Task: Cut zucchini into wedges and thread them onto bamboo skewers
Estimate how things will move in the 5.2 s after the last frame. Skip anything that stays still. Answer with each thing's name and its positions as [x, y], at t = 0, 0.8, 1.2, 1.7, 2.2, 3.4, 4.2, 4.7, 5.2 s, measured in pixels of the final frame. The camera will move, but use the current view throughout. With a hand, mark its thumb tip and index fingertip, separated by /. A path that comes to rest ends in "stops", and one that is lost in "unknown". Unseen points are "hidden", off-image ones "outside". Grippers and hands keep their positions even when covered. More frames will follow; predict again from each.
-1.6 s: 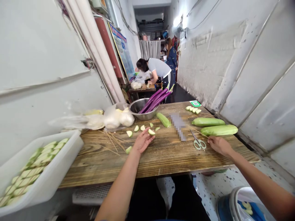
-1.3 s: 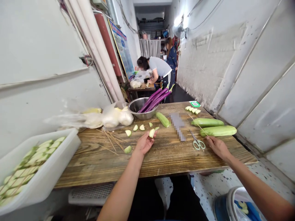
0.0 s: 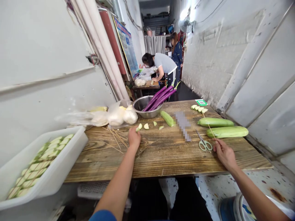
bamboo skewer: [211, 130] [204, 140] [172, 148] [166, 151] [166, 153] [176, 143] stops
steel cleaver: [183, 125] [183, 125] [183, 125] [183, 125] [183, 125] [186, 120] [170, 141] [169, 142] [175, 134]
zucchini wedge: [137, 130] [152, 129] [156, 132] [154, 135] [155, 134] [160, 143] [167, 145] stops
left hand: [139, 130]/[139, 126] [148, 129]/[150, 127] [155, 133]/[156, 130] [153, 132]/[154, 132] [151, 130]/[157, 129] [160, 147]/[161, 140] [164, 148]/[166, 146] stops
right hand: [216, 143]/[213, 140] [207, 150]/[204, 145] [181, 164]/[176, 159] [175, 164]/[171, 162] [174, 164]/[169, 161] [186, 129]/[189, 124] [181, 151]/[182, 151] [182, 151]/[181, 152] unknown

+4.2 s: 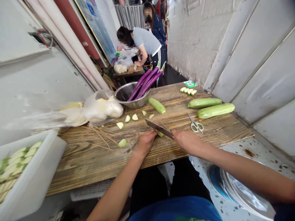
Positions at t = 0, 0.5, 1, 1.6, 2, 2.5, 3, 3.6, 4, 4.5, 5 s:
bamboo skewer: [168, 130] [168, 130] [168, 130] [168, 130] [168, 130] [168, 130] [171, 131] [155, 139] [154, 142] [155, 144] [156, 144]
steel cleaver: [161, 130] [161, 130] [167, 121] [172, 111] [176, 110] [176, 111] [178, 116] stops
zucchini wedge: [159, 133] [160, 134] [160, 134] [158, 133] [156, 133] [153, 132] [145, 125] [140, 124] [142, 125] stops
left hand: [157, 137]/[158, 134] [156, 136]/[158, 134] [157, 136]/[160, 134] [152, 128]/[154, 125] [158, 134]/[160, 128] [156, 135]/[154, 127] [145, 125]/[144, 122] [139, 123]/[140, 123] [142, 124]/[143, 124] stops

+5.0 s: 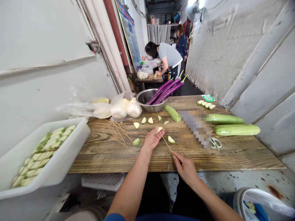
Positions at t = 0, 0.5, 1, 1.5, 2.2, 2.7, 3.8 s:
bamboo skewer: [171, 150] [171, 151] [175, 158] [174, 162] [170, 161] [168, 161] [168, 159]
right hand: [175, 157]/[170, 151] [175, 157]/[170, 151] [173, 156]/[168, 151] [169, 151]/[164, 148] [167, 150]/[162, 147] [165, 149]/[160, 146] [165, 146]/[160, 145]

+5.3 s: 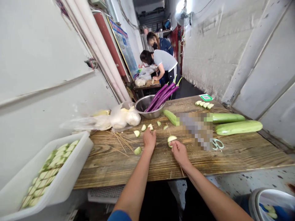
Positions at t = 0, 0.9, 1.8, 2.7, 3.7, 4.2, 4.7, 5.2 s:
bamboo skewer: [177, 155] [172, 155] [171, 157] [170, 158] stops
zucchini wedge: [172, 139] [167, 144] [164, 146] stops
zucchini wedge: [150, 127] [153, 130] [151, 132] [153, 132] [154, 132] [156, 133] stops
right hand: [173, 143]/[170, 147] [168, 148]/[165, 153] [166, 150]/[164, 154] [164, 150]/[162, 155] stops

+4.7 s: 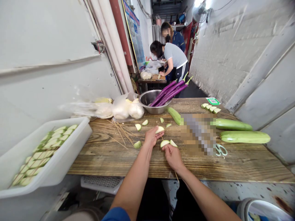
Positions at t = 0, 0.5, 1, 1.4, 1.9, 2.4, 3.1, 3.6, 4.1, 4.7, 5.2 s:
bamboo skewer: [170, 158] [169, 157] [168, 158] [168, 158] [168, 158] [168, 158] [168, 157] [169, 155] [168, 150] [167, 148] [167, 147]
left hand: [158, 126]/[159, 127] [158, 126]/[158, 128] [158, 127]/[158, 128] [157, 127]/[157, 128] [157, 127]/[157, 128] [155, 127]/[156, 128] [157, 128]/[158, 128] [160, 129]/[160, 130] [163, 129]/[164, 130] [146, 124]/[145, 121] [146, 123]/[147, 119]
right hand: [166, 147]/[162, 151] [165, 148]/[161, 151] [165, 149]/[161, 152] [165, 149]/[161, 152] [164, 149]/[161, 152] [164, 150]/[160, 153] [165, 148]/[162, 153] [165, 146]/[162, 150] [166, 142]/[162, 145] stops

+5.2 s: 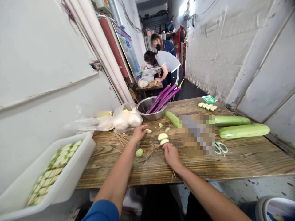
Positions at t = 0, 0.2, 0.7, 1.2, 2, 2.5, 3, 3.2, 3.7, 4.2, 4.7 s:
bamboo skewer: [167, 151] [167, 151] [167, 152] [167, 154] [165, 157] stops
zucchini wedge: [165, 142] [165, 142] [165, 142] [163, 143] [159, 149] stops
zucchini wedge: [163, 136] [163, 136] [163, 136] [160, 138] [156, 144] [156, 144] [156, 144] stops
zucchini wedge: [139, 135] [139, 135] [137, 132] [152, 130] [148, 132] [148, 132] [148, 132] [148, 132] [149, 132] [150, 133] [151, 133]
left hand: [146, 129]/[147, 126] [141, 130]/[140, 131] [140, 134]/[138, 133] [150, 130]/[154, 131] [147, 130]/[150, 130] [146, 130]/[149, 131] [147, 130]/[149, 130] [147, 130]/[149, 130] [148, 130]/[150, 130] [149, 130]/[151, 130] [151, 131]/[153, 131]
right hand: [166, 146]/[162, 148] [166, 145]/[162, 149] [166, 146]/[163, 149] [164, 147]/[162, 151] [161, 153]/[159, 156] stops

